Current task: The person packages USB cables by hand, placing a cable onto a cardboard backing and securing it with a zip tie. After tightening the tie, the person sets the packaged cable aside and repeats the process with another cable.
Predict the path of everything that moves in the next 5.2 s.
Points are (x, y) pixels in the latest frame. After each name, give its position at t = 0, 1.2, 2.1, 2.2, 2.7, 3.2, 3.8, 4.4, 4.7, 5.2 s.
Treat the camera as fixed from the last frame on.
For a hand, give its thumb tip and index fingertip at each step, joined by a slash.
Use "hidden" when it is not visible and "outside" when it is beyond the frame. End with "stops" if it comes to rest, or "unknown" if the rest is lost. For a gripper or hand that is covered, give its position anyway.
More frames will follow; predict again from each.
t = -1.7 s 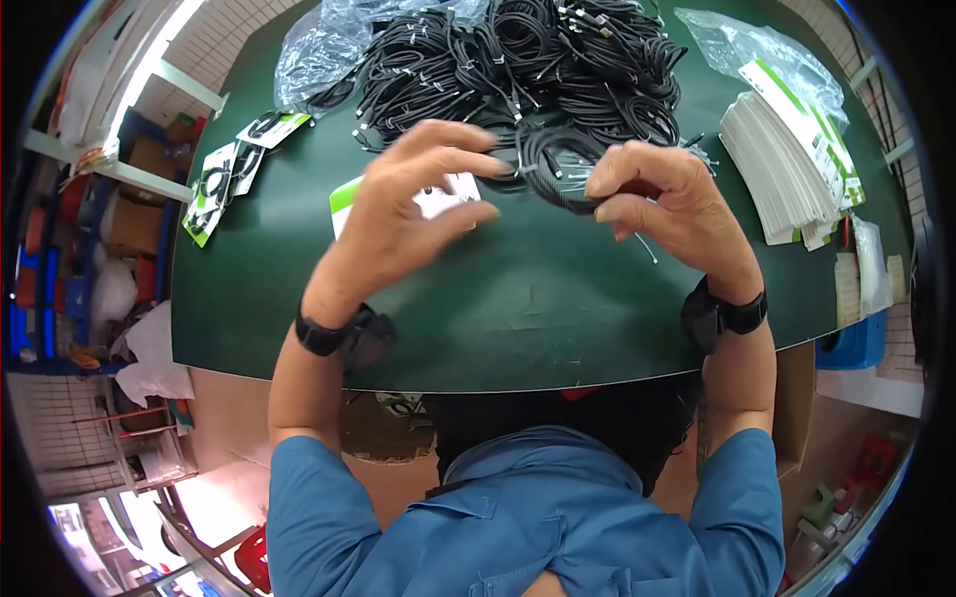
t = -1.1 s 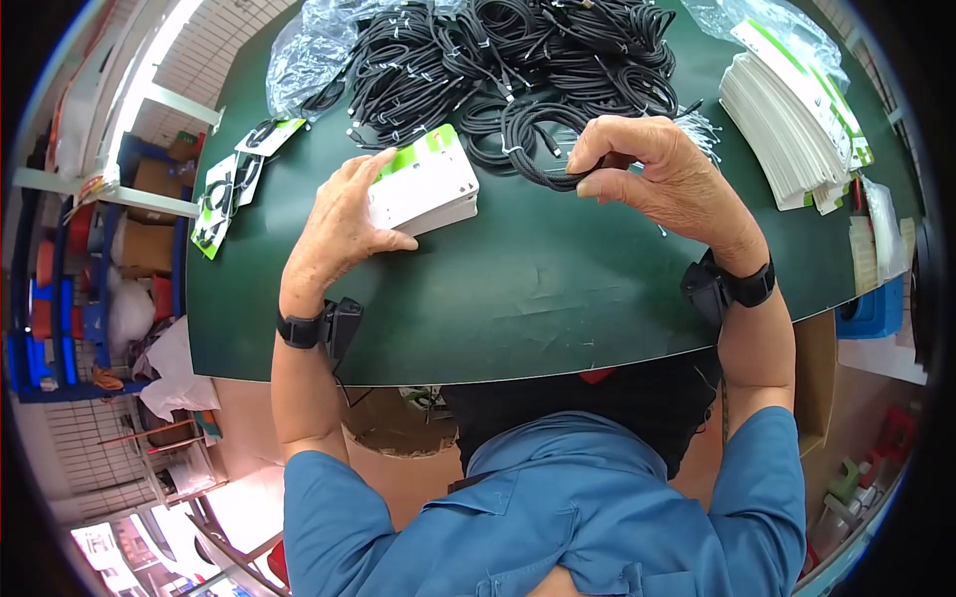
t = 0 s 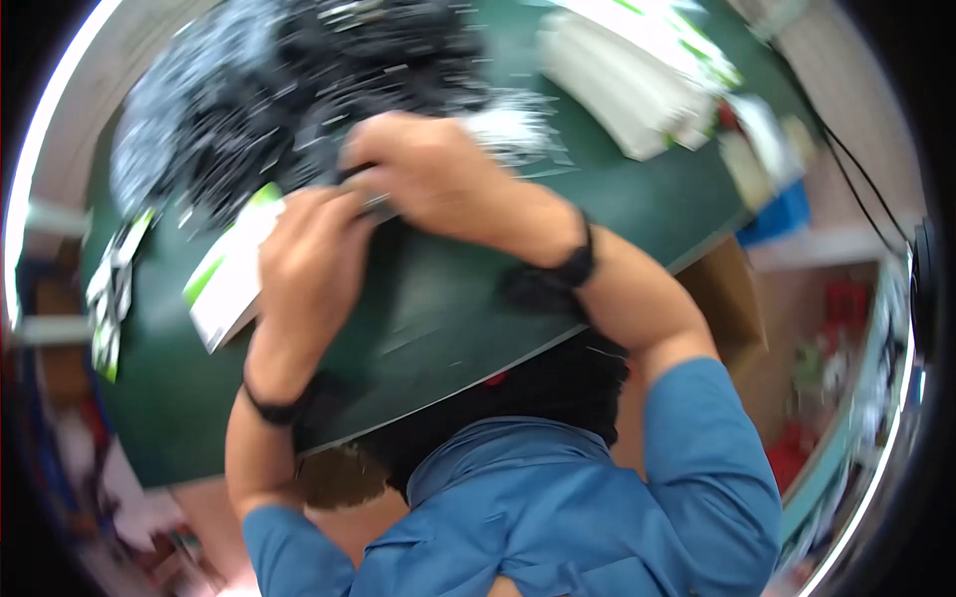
coiled black USB cable: (347, 149) (333, 140) (331, 165) (327, 138) (323, 160) (313, 181) (322, 202) (319, 202) (266, 181) (209, 177)
green and white backing card: (376, 206) hidden (345, 173) (325, 180) (305, 194) (300, 214) (319, 238) (317, 225) (281, 202) (241, 188)
white zip tie: (427, 226) (427, 226) (427, 226) (427, 226) (427, 226) (427, 226) (427, 226) (427, 226) (427, 226) (401, 259)
left hand: (361, 225)/(360, 211) (344, 239)/(387, 235) (299, 234)/(331, 210) (298, 231)/(332, 212) (339, 235)/(365, 221) (316, 224)/(357, 209) (310, 205)/(335, 205) (313, 212)/(325, 207) (258, 195)/(266, 185) (208, 192)/(215, 189)
right hand: (365, 179)/(361, 162) (375, 237)/(381, 225) (373, 238)/(374, 231) (361, 214)/(363, 193) (358, 224)/(348, 195) (353, 246)/(343, 220) (365, 260)/(338, 238) (360, 243)/(338, 224) (421, 167)/(415, 151) (426, 268)/(440, 251)

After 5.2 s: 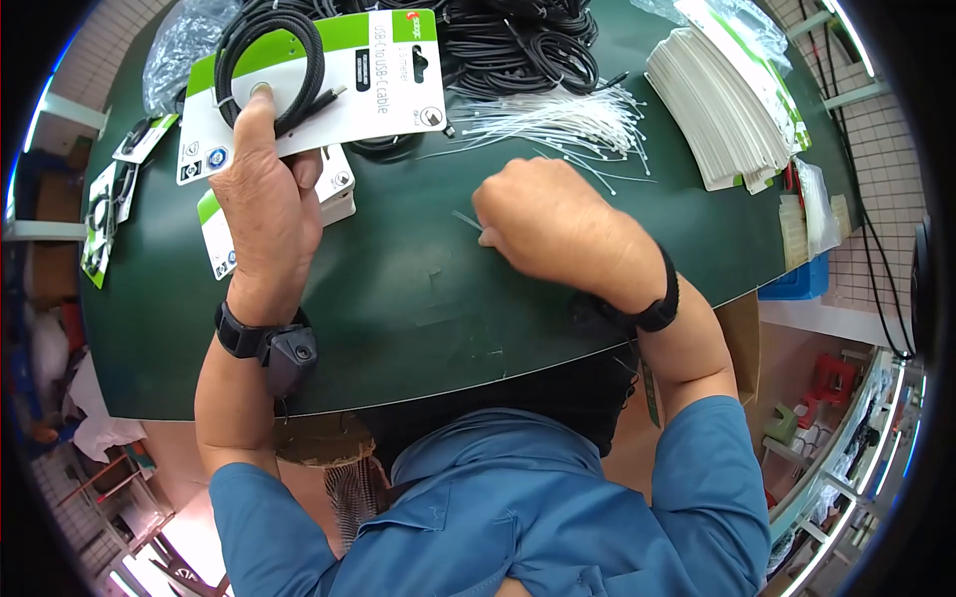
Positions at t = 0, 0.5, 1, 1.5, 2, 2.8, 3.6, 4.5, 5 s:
coiled black USB cable: (270, 72) (262, 70) (296, 97) (249, 62) (297, 133) (464, 303) hidden (576, 398) (575, 398)
green and white backing card: (311, 93) (304, 88) (313, 114) (269, 77) (300, 133) (426, 249) (474, 325) (467, 341) (466, 344)
white zip tie: (472, 224) (492, 247) (468, 266) (580, 215) outside (533, 25) (517, 161) (451, 241) (449, 239)
left hand: (264, 89)/(274, 88) (256, 85)/(266, 88) (257, 90)/(268, 96) (252, 101)/(256, 91) (285, 150)/(266, 119) (398, 265)/(396, 221) (420, 313)/(453, 295) (428, 313)/(471, 300) unknown
right hand: (490, 240)/(509, 226) (477, 207)/(501, 187) (495, 280)/(511, 259) (555, 179)/(563, 174) outside (523, 43)/(509, 42) (479, 172)/(466, 132) (446, 250)/(467, 206) (448, 249)/(464, 210)

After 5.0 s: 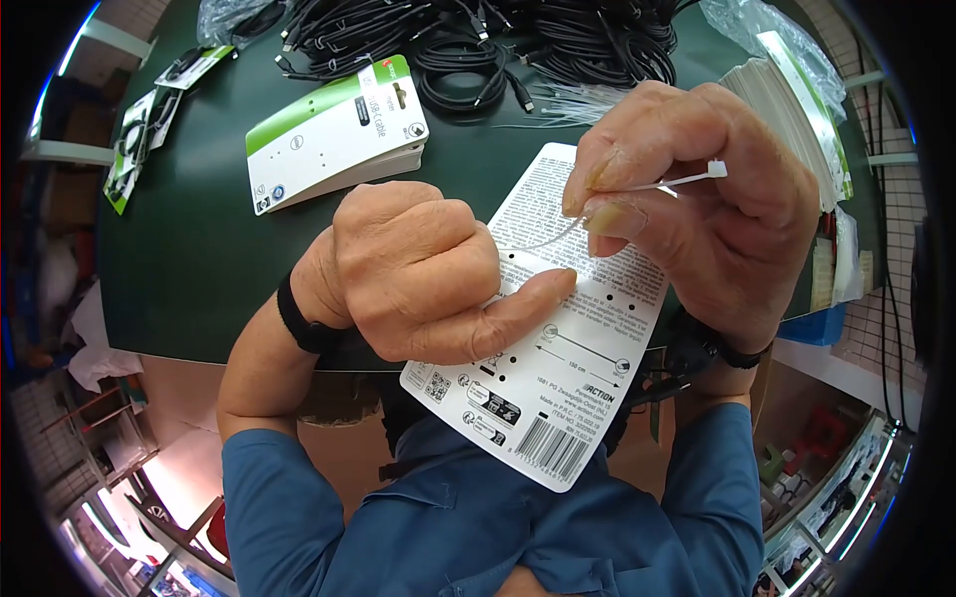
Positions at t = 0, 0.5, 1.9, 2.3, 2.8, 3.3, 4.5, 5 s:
coiled black USB cable: (644, 388) (643, 388) (508, 1) (516, 4) outside outside (543, 20) (557, 12)
green and white backing card: (545, 319) (544, 321) outside (514, 2) outside outside (536, 34) (540, 14)
white zip tie: (600, 203) (576, 230) (501, 99) (524, 99) (478, 143) (476, 157) (604, 18) (601, 57)
right hand: (581, 214)/(611, 179) (560, 241)/(571, 216) (543, 128)/(530, 100) (534, 133)/(528, 109) (492, 222)/(473, 219) (491, 246)/(469, 253) (568, 68)/(579, 40) (589, 117)/(577, 87)

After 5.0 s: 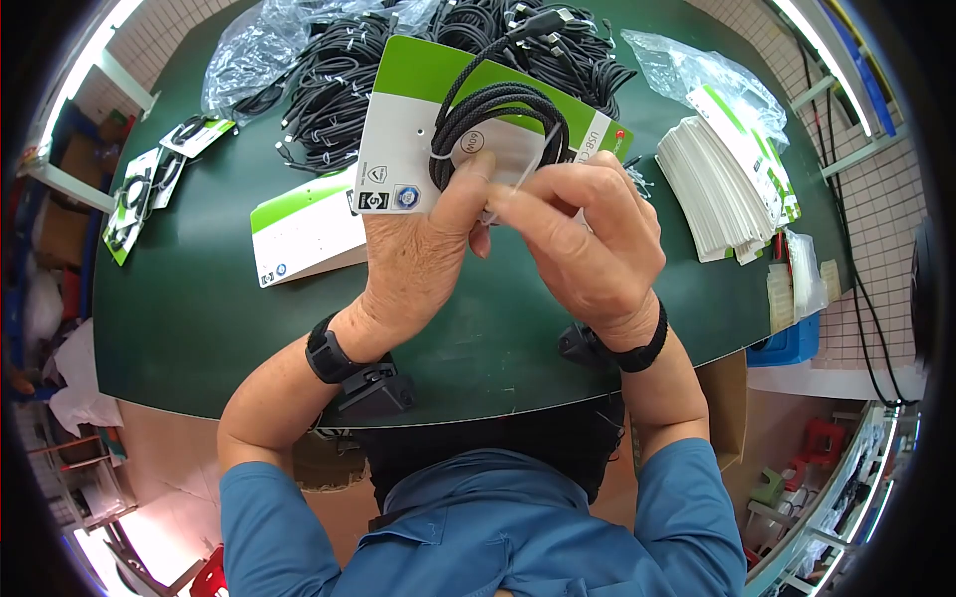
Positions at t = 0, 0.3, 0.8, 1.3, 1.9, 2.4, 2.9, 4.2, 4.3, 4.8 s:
coiled black USB cable: (499, 134) (501, 145) (494, 138) (495, 139) (501, 139) (490, 143) (491, 133) (529, 192) stops
green and white backing card: (487, 137) (489, 135) (480, 130) (482, 130) (484, 133) (490, 143) (490, 141) (534, 191) (538, 195) (539, 185)
white zip tie: (529, 169) (510, 194) (496, 204) (487, 214) (489, 227) (480, 226) (484, 222) (491, 245) (497, 244) hidden
left hand: (491, 159)/(476, 142) (488, 158)/(470, 131) (482, 153)/(467, 125) (480, 157)/(467, 131) (478, 180)/(477, 165) (476, 166)/(479, 157) (484, 170)/(480, 158) (520, 206)/(507, 177) (528, 207)/(514, 182) (526, 209)/(519, 175)
right hand: (525, 212)/(509, 198) (515, 256)/(492, 232) (521, 250)/(505, 223) (513, 241)/(499, 225) (516, 210)/(505, 207) (511, 222)/(500, 210) (509, 211)/(507, 199) (568, 235)/(547, 203) (563, 238)/(541, 205) (586, 169)/(572, 146)

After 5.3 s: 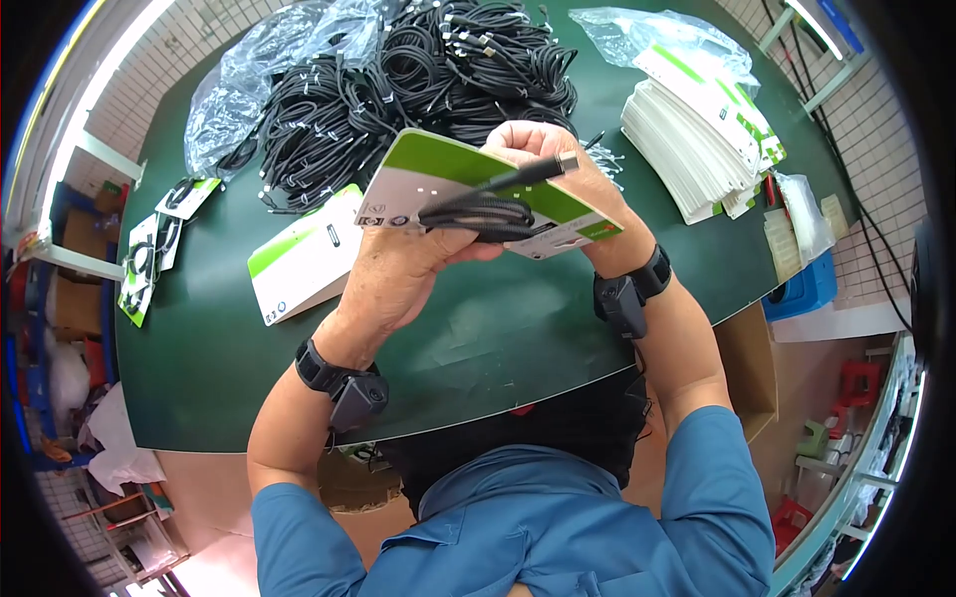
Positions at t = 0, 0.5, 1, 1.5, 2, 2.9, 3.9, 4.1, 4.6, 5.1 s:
coiled black USB cable: (478, 216) (446, 183) (460, 180) (456, 213) (460, 208) (469, 237) (468, 240) (469, 241) (470, 241) (461, 245)
green and white backing card: (481, 197) (455, 168) (463, 174) (473, 209) (476, 198) (471, 223) (472, 229) (482, 228) (483, 227) (471, 233)
white zip tie: hidden hidden (456, 210) (454, 248) (456, 230) (459, 201) (459, 202) (463, 201) (464, 200) hidden
left hand: (471, 226)/(472, 184) (447, 196)/(446, 166) (413, 160)/(368, 110) (434, 211)/(440, 147) (448, 214)/(441, 165) (449, 241)/(448, 223) (443, 242)/(439, 229) (441, 240)/(441, 231) stops
right hand: (490, 157)/(488, 169) (538, 134)/(512, 127) (511, 148)/(494, 128) (483, 180)/(478, 159) (481, 190)/(492, 168) (492, 221)/(505, 204) (505, 212)/(510, 197) (551, 173)/(549, 163) (541, 185)/(540, 179) (530, 177)/(532, 171)

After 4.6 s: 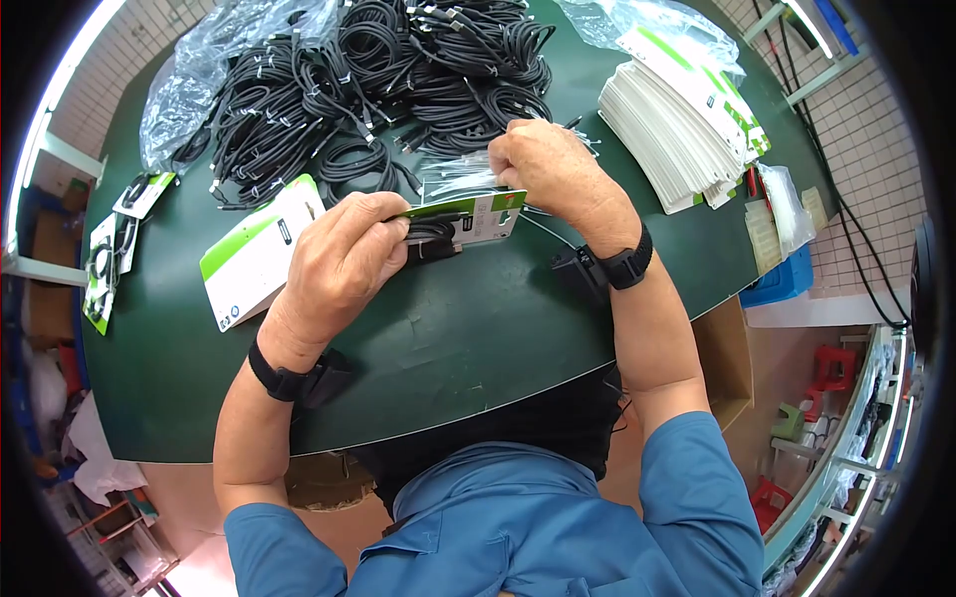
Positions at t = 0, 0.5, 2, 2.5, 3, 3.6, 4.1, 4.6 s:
coiled black USB cable: (430, 237) (420, 241) (457, 264) (442, 256) stops
green and white backing card: (445, 221) (431, 228) (473, 253) (456, 244) stops
white zip tie: (423, 191) hidden (455, 221) (439, 210) (438, 213) (440, 211) (439, 221) (431, 264)
white zip tie: hidden hidden (501, 164) (462, 104) (435, 139) (431, 139) (433, 165) (430, 171)
left hand: (397, 236)/(395, 227) (397, 228)/(390, 224) (423, 264)/(422, 252) (413, 256)/(409, 246) (410, 259)/(409, 248) (412, 255)/(411, 243) stops
right hand: (510, 171)/(510, 165) (499, 163)/(501, 156) (483, 120)/(473, 112) (457, 144)/(446, 144) (447, 159)/(445, 176) (439, 163)/(436, 171) (421, 180)/(430, 192) (416, 197)/(428, 201)

